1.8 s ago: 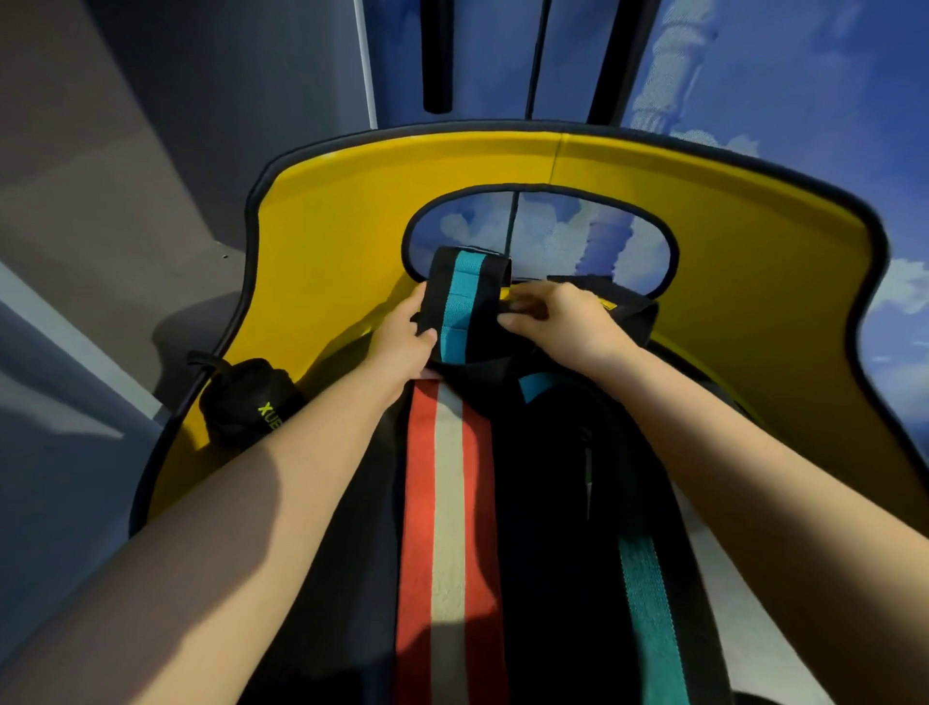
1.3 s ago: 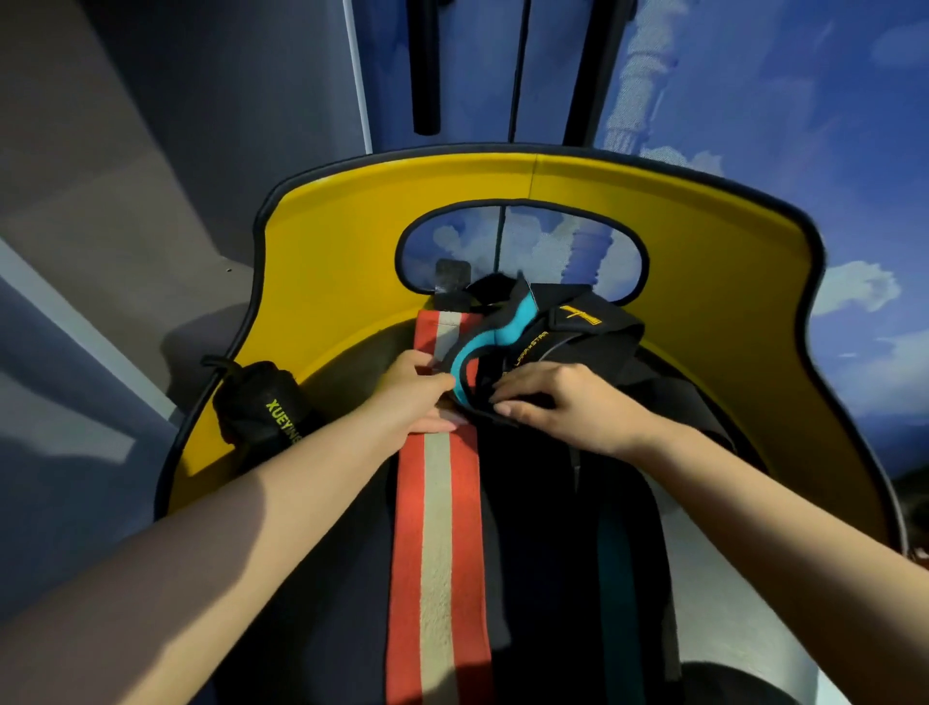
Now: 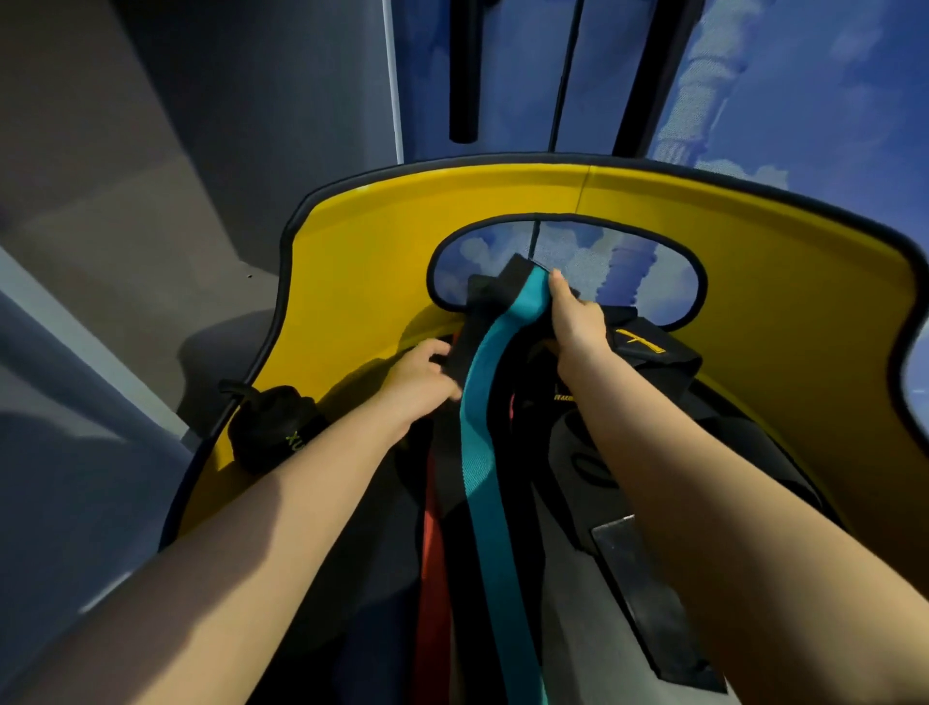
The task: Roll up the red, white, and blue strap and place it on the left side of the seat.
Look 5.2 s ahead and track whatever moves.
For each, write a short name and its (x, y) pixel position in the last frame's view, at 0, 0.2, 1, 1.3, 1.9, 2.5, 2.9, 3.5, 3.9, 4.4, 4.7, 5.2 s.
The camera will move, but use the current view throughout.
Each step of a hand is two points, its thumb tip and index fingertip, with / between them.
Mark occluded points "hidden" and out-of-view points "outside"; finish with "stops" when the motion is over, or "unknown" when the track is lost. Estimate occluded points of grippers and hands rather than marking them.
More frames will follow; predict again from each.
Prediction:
black wrap strap with teal stripe: (483, 487) (484, 485) (478, 470) (484, 468) (493, 496) (496, 523) (495, 557) (502, 612) (507, 626) (506, 604) (499, 565) (495, 539)
red wrap strap with white-gray stripe: (433, 560) (433, 560) (433, 560) (433, 560) (433, 560) (435, 589) (435, 691) outside outside (443, 698) (441, 611) hidden
left hand: (461, 385)/(452, 342) (474, 317)/(467, 299) (481, 287)/(460, 290) (469, 295)/(451, 281) (452, 368)/(434, 351) (432, 571)/(423, 503) (450, 618)/(425, 549) outside outside outside (435, 632)/(422, 555) (468, 557)/(437, 490)
right hand: (546, 268)/(558, 303) (525, 287)/(529, 294) (513, 259)/(520, 272) (497, 294)/(512, 302) (493, 378)/(512, 348) (552, 584)/(550, 544) (550, 659)/(566, 577) outside outside outside (556, 626)/(570, 554) (514, 544)/(544, 478)

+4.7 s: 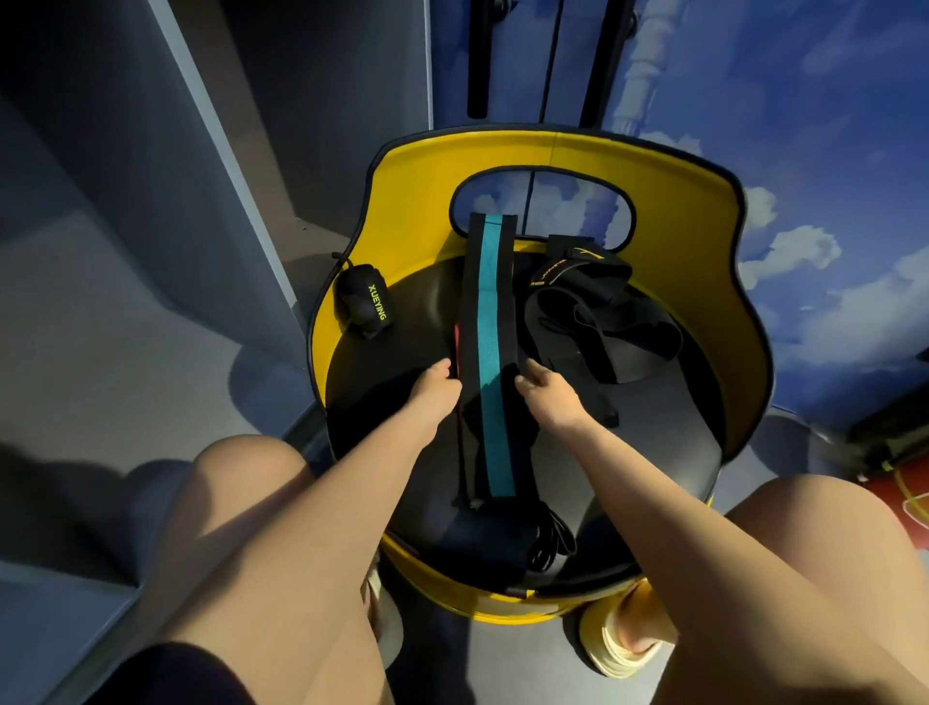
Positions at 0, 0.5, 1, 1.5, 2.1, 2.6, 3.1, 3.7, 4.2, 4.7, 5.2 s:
red wrap strap with white-gray stripe: (457, 352) hidden hidden hidden hidden (493, 495) (497, 481) (498, 475) (501, 466) (496, 474) (493, 469)
left hand: (453, 385)/(446, 359) (472, 361)/(454, 332) (480, 441)/(482, 393) (499, 514)/(503, 479) (491, 490)/(488, 495) (485, 472)/(485, 475) (498, 488)/(492, 458) (489, 472)/(487, 459) (492, 473)/(495, 437) (486, 478)/(490, 456) (480, 464)/(480, 432)
right hand: (518, 377)/(530, 357) (498, 351)/(519, 324) (507, 439)/(504, 404) (518, 511)/(515, 480) (522, 491)/(515, 483) (518, 484)/(511, 470) (516, 483)/(508, 462) (520, 469)/(520, 464) (518, 446)/(523, 446) (512, 484)/(504, 458) (512, 473)/(505, 456)

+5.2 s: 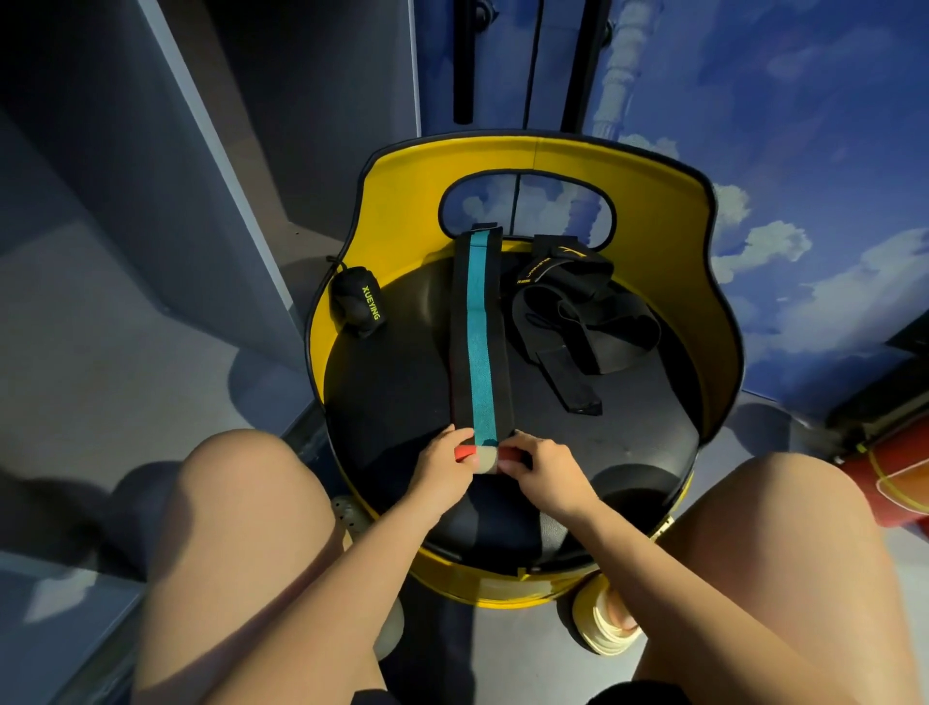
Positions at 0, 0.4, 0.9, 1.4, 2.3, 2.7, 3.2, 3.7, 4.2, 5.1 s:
right hand: (502, 459)/(495, 444) (507, 454)/(496, 437) (501, 440)/(501, 432) (499, 460)/(488, 432) (499, 466)/(497, 434) (494, 459)/(492, 426) (497, 452)/(494, 427) (495, 434)/(497, 429) (491, 460)/(491, 430) (496, 484)/(491, 434)

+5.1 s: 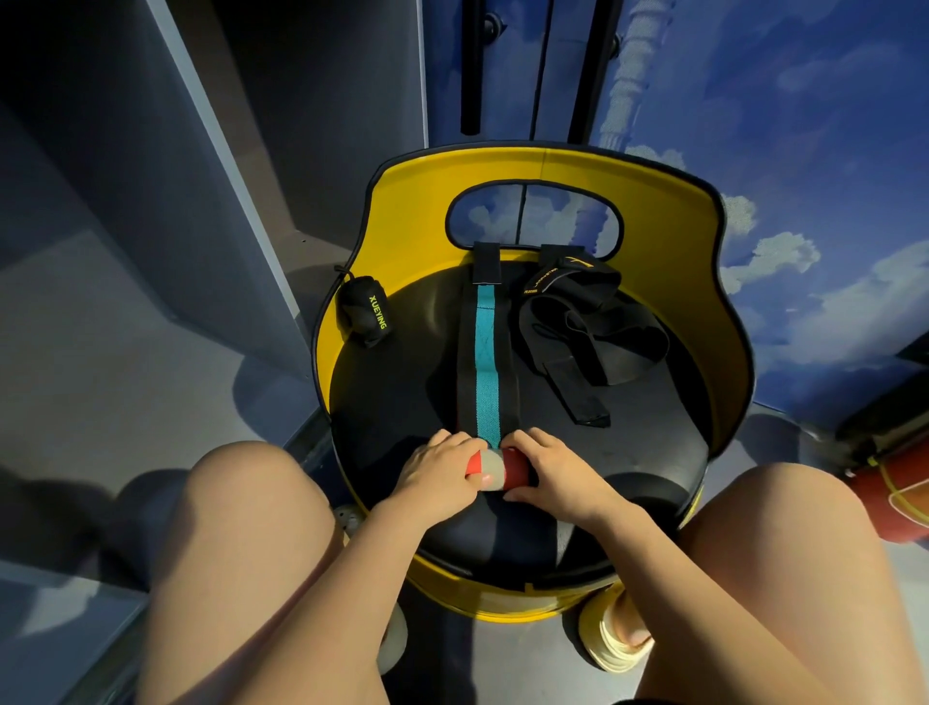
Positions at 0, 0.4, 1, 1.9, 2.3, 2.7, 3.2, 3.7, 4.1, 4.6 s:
red wrap strap with white-gray stripe: (495, 468) (494, 462) (490, 460) (493, 448) (494, 451) (501, 460) (497, 452) (491, 449) (494, 453) (490, 438)
left hand: (486, 468)/(486, 431) (490, 478)/(484, 428) (494, 480)/(481, 427) (490, 459)/(478, 416) (486, 453)/(482, 421) (488, 448)/(481, 431) (494, 452)/(478, 410) (492, 461)/(485, 417) (493, 448)/(484, 433) (474, 422)/(462, 402)
right hand: (503, 497)/(498, 446) (501, 474)/(500, 440) (499, 462)/(497, 438) (507, 434)/(504, 425) (501, 431)/(505, 421) (504, 484)/(499, 426) (502, 465)/(498, 426) (493, 451)/(496, 418) (502, 477)/(496, 433) (494, 446)/(511, 407)

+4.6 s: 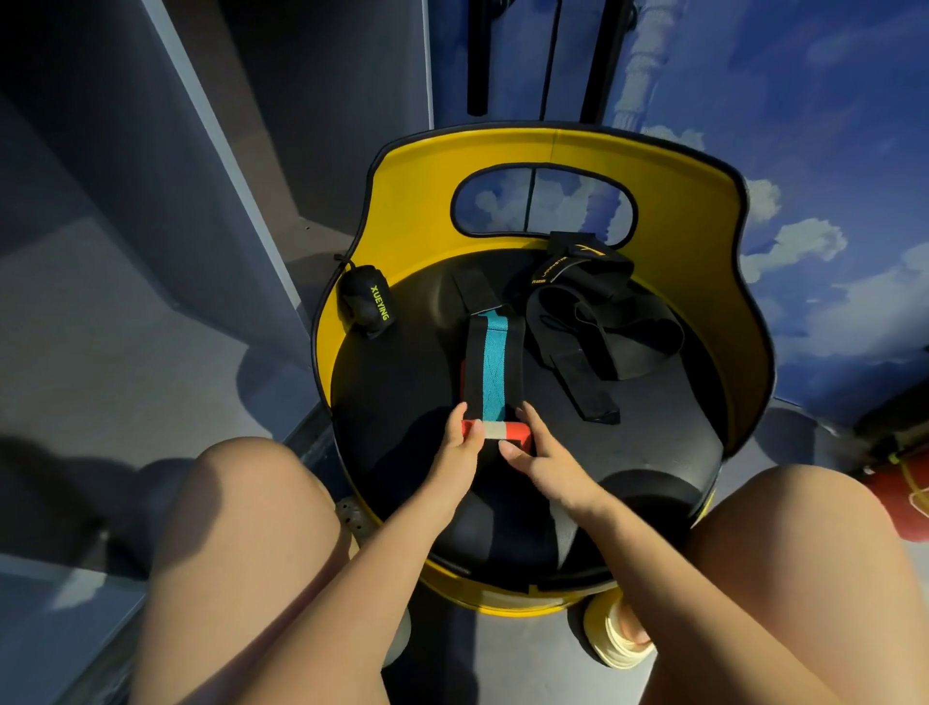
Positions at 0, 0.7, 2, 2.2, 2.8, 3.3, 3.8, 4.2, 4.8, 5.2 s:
red wrap strap with white-gray stripe: (495, 435) (500, 428) (495, 452) (492, 444) (494, 447) (492, 438) (494, 450) (492, 451) (495, 458) (489, 450)
left hand: (478, 419)/(466, 397) (489, 422)/(476, 396) (488, 476)/(491, 415) (488, 463)/(486, 408) (489, 476)/(486, 410) (497, 470)/(482, 401) (500, 464)/(487, 425) (498, 440)/(483, 420) (502, 492)/(494, 420) (500, 472)/(491, 420)
right hand: (498, 444)/(517, 402) (512, 417)/(508, 414) (504, 467)/(489, 429) (499, 470)/(494, 407) (507, 473)/(493, 418) (499, 456)/(497, 404) (500, 449)/(497, 426) (501, 492)/(496, 411) (500, 489)/(493, 437) (498, 479)/(495, 421)

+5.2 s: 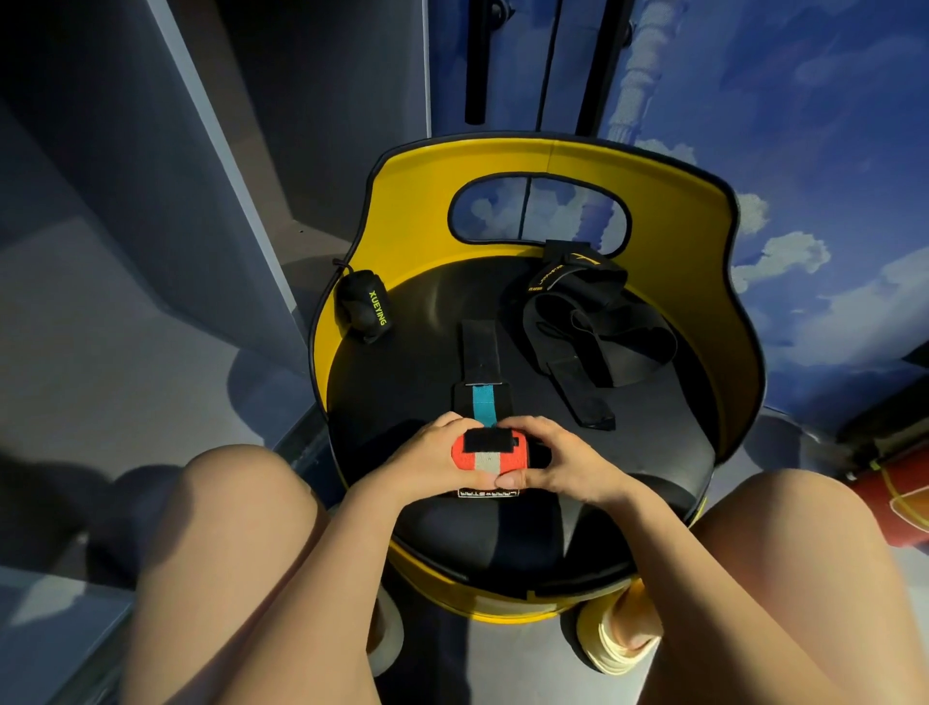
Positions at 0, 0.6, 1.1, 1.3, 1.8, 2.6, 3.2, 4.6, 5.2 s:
black wrap strap with teal stripe: (483, 406) (485, 403) (489, 405) (492, 410) (486, 403) (487, 450) (480, 440) (479, 436) (457, 425)
red wrap strap with white-gray stripe: (488, 456) (488, 450) (486, 446) (487, 449) (487, 442) (484, 422) (479, 409) (503, 432) (483, 400)
left hand: (498, 478)/(489, 426) (495, 479)/(479, 411) (489, 482)/(477, 402) (486, 478)/(480, 404) (492, 465)/(482, 395) (494, 474)/(477, 398) (489, 466)/(475, 400) (482, 463)/(480, 382) (489, 451)/(472, 382)
right hand: (497, 485)/(493, 427) (496, 444)/(498, 411) (501, 476)/(500, 417) (501, 470)/(500, 420) (499, 482)/(498, 400) (497, 482)/(496, 401) (495, 496)/(484, 403) (488, 478)/(491, 396) (497, 453)/(490, 378)

